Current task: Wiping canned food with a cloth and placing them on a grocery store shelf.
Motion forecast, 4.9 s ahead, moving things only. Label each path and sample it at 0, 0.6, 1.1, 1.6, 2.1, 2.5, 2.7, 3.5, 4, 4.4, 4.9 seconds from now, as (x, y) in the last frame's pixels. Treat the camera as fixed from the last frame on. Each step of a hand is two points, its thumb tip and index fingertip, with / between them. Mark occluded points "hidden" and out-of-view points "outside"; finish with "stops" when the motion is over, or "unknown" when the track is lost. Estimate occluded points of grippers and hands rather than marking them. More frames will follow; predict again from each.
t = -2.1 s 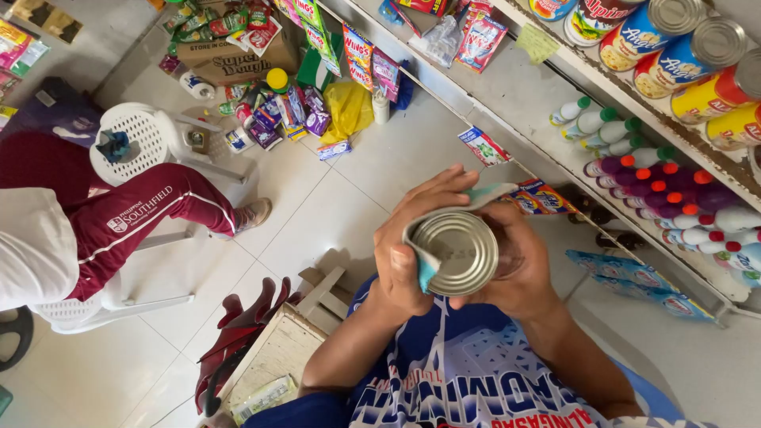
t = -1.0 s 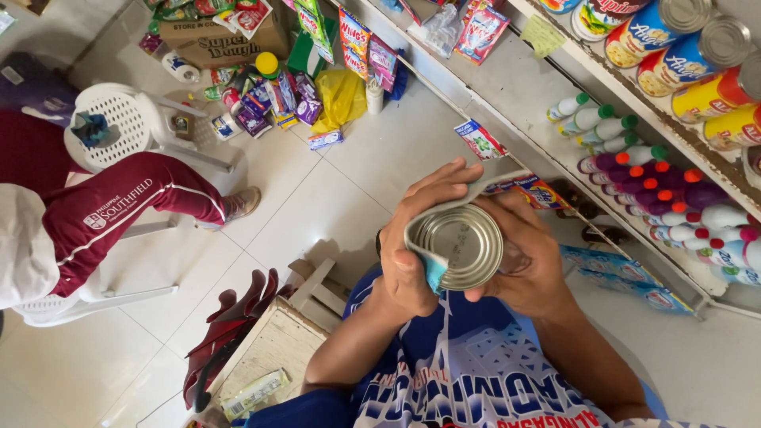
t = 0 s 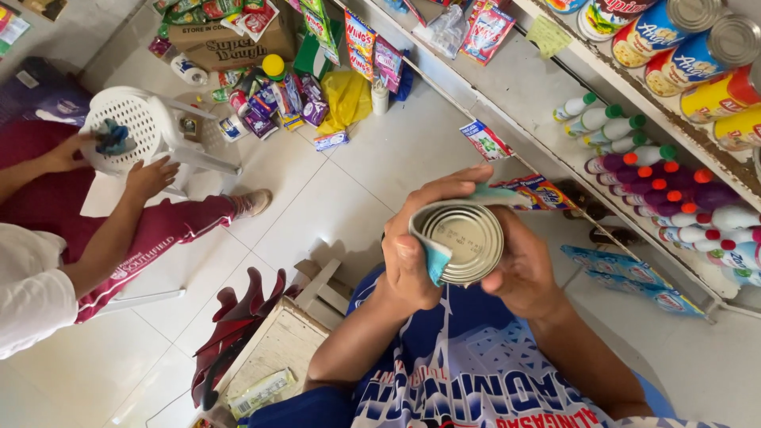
yellow-labelled food can: (460, 244) (460, 243) (461, 240) (452, 242) (448, 233) (453, 232) (453, 228) (473, 223) (506, 235) (495, 242) (537, 277)
teal and grey cloth: (422, 228) (422, 227) (420, 225) (412, 228) (410, 222) (419, 222) (418, 222) (442, 212) (480, 223) (472, 232) (478, 233)
left hand: (397, 241)/(470, 186) (393, 233)/(471, 179) (394, 234)/(474, 178) (382, 234)/(466, 180) (380, 226)/(461, 180) (390, 218)/(466, 179) (385, 217)/(464, 176) (411, 203)/(480, 165) (461, 205)/(519, 173) (440, 219)/(504, 182) (449, 209)/(473, 207)
right hand: (486, 286)/(468, 212) (466, 286)/(470, 202) (468, 293)/(472, 203) (451, 298)/(468, 208) (453, 288)/(471, 202) (438, 287)/(467, 198) (442, 287)/(476, 182) (449, 279)/(486, 188) (467, 292)/(506, 206) (464, 308)/(486, 215) (489, 320)/(550, 234)

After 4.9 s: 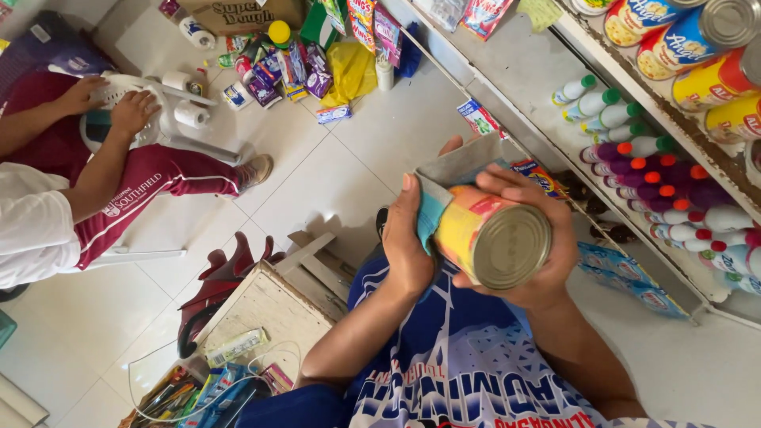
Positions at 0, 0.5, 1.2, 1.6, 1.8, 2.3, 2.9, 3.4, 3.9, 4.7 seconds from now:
yellow-labelled food can: (492, 237) (523, 199) (523, 212) (516, 190) (494, 194) (492, 195) (522, 232) (528, 232) (538, 244) (585, 229)
teal and grey cloth: (440, 193) (446, 223) (456, 216) (442, 182) (431, 169) (433, 172) (470, 199) (466, 215) (486, 217) (559, 215)
left hand: (410, 165)/(439, 167) (412, 188)/(458, 181) (449, 192)/(474, 206) (438, 156)/(463, 176) (425, 139)/(450, 171) (433, 139)/(461, 174) (477, 165)/(487, 219) (462, 172)/(483, 224) (490, 196)/(523, 201) (554, 229)/(600, 195)
right hand: (443, 278)/(508, 194) (483, 231)/(563, 170) (474, 243)/(563, 188) (471, 215)/(562, 167) (444, 217)/(533, 169) (440, 215)/(532, 174) (466, 241)/(556, 203) (477, 247)/(560, 200) (490, 261)/(564, 213) (532, 241)/(605, 195)

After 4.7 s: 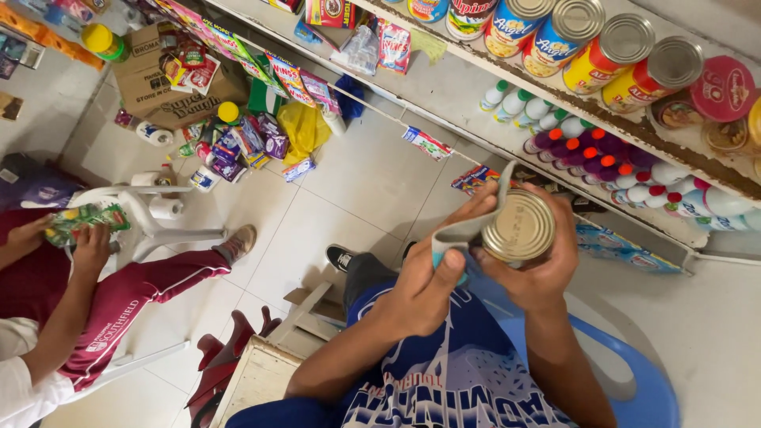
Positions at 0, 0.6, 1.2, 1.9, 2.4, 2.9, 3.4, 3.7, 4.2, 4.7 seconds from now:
yellow-labelled food can: (516, 227) (510, 220) (505, 236) (516, 245) (465, 261) (426, 233) (456, 216) (444, 260) (473, 255) (493, 261)
teal and grey cloth: (466, 232) (508, 249) (506, 251) (498, 237) (393, 258) (343, 258) (402, 244) (401, 236) (424, 258) (458, 262)
left hand: (462, 248)/(499, 203) (501, 308)/(528, 268) (518, 306)/(531, 253) (503, 275)/(519, 233) (369, 258)/(405, 200) (335, 261)/(323, 215) (399, 290)/(402, 218) (383, 284)/(401, 194) (421, 282)/(436, 206) (427, 258)/(491, 192)
right hand: (473, 250)/(524, 192) (494, 239)/(521, 188) (476, 265)/(510, 205) (477, 270)/(521, 207) (429, 303)/(479, 214) (399, 273)/(436, 193) (420, 255)/(465, 179) (410, 306)/(446, 221) (440, 299)/(492, 214) (470, 307)/(507, 224)

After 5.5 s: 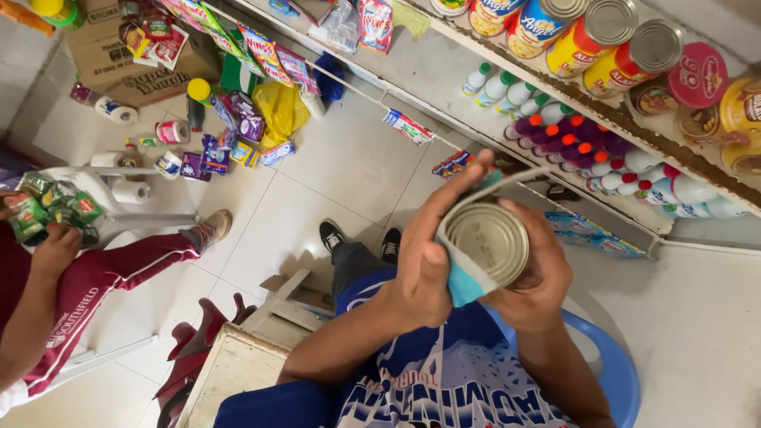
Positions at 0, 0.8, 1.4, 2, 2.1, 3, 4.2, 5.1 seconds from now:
yellow-labelled food can: (486, 245) (425, 205) (429, 211) (445, 226) (456, 222) (471, 225) (445, 188) (438, 199)
teal and grey cloth: (458, 247) (381, 224) (398, 217) (411, 241) (425, 234) (442, 220) (388, 181) (389, 201)
left hand: (424, 242)/(478, 158) (384, 251)/(385, 160) (438, 255)/(364, 182) (469, 254)/(413, 179) (478, 250)/(416, 174) (477, 277)/(424, 198) (389, 251)/(373, 150) (442, 242)/(396, 155)
right hand: (460, 287)/(510, 204) (402, 248)/(444, 169) (431, 231)/(425, 167) (453, 244)/(454, 189) (463, 239)/(466, 185) (474, 240)/(481, 185) (452, 204)/(465, 164) (456, 212)/(461, 175)

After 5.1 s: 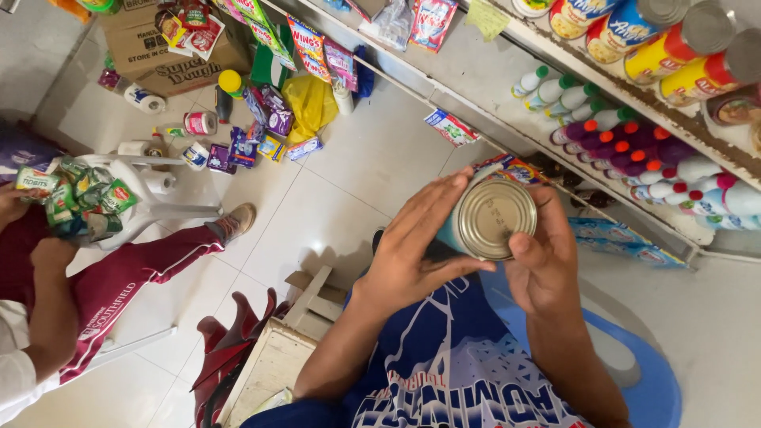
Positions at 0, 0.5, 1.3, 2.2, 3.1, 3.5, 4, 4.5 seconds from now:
yellow-labelled food can: (495, 219) (475, 230) (468, 252) (478, 236) (469, 250) (472, 250) (470, 247) (454, 227)
teal and grey cloth: (452, 222) (439, 224) (430, 253) (445, 234) (426, 250) (432, 257) (429, 251) hidden
left hand: (504, 265)/(466, 177) (505, 268)/(478, 176) (497, 288)/(487, 203) (498, 275)/(490, 185) (497, 292)/(483, 199) (493, 291)/(481, 206) (490, 295)/(480, 206) (488, 260)/(457, 183)
right hand: (517, 234)/(518, 194) (488, 248)/(489, 201) (471, 271)/(469, 197) (482, 245)/(479, 193) (493, 186)/(466, 172) (487, 174)/(451, 165) (498, 166)/(450, 162) (517, 184)/(455, 180)

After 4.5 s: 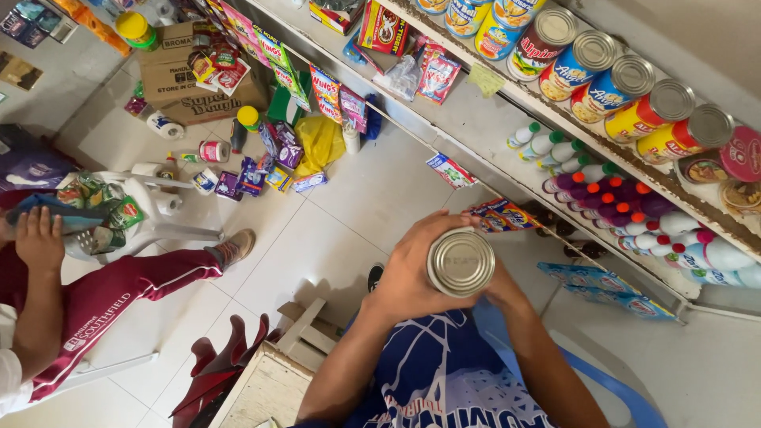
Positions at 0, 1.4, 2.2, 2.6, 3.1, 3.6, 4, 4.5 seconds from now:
yellow-labelled food can: (460, 263) (454, 242) (467, 251) (477, 250) (464, 241) (517, 221) (527, 205) (505, 200)
teal and grey cloth: hidden (421, 248) (440, 264) (455, 256) (437, 247) (481, 233) (495, 219) (474, 215)
left hand: (493, 292)/(468, 220) (489, 274)/(457, 202) (494, 288)/(469, 207) (483, 288)/(462, 202) (502, 280)/(465, 204) (418, 252)/(406, 250) (417, 361)/(420, 366) (407, 371)/(403, 368)
right hand: (518, 228)/(460, 222) (485, 298)/(468, 209) (484, 278)/(476, 216) (471, 273)/(472, 230) (462, 317)/(462, 205) (493, 271)/(499, 201) (514, 250)/(514, 178) (495, 245)/(487, 174)

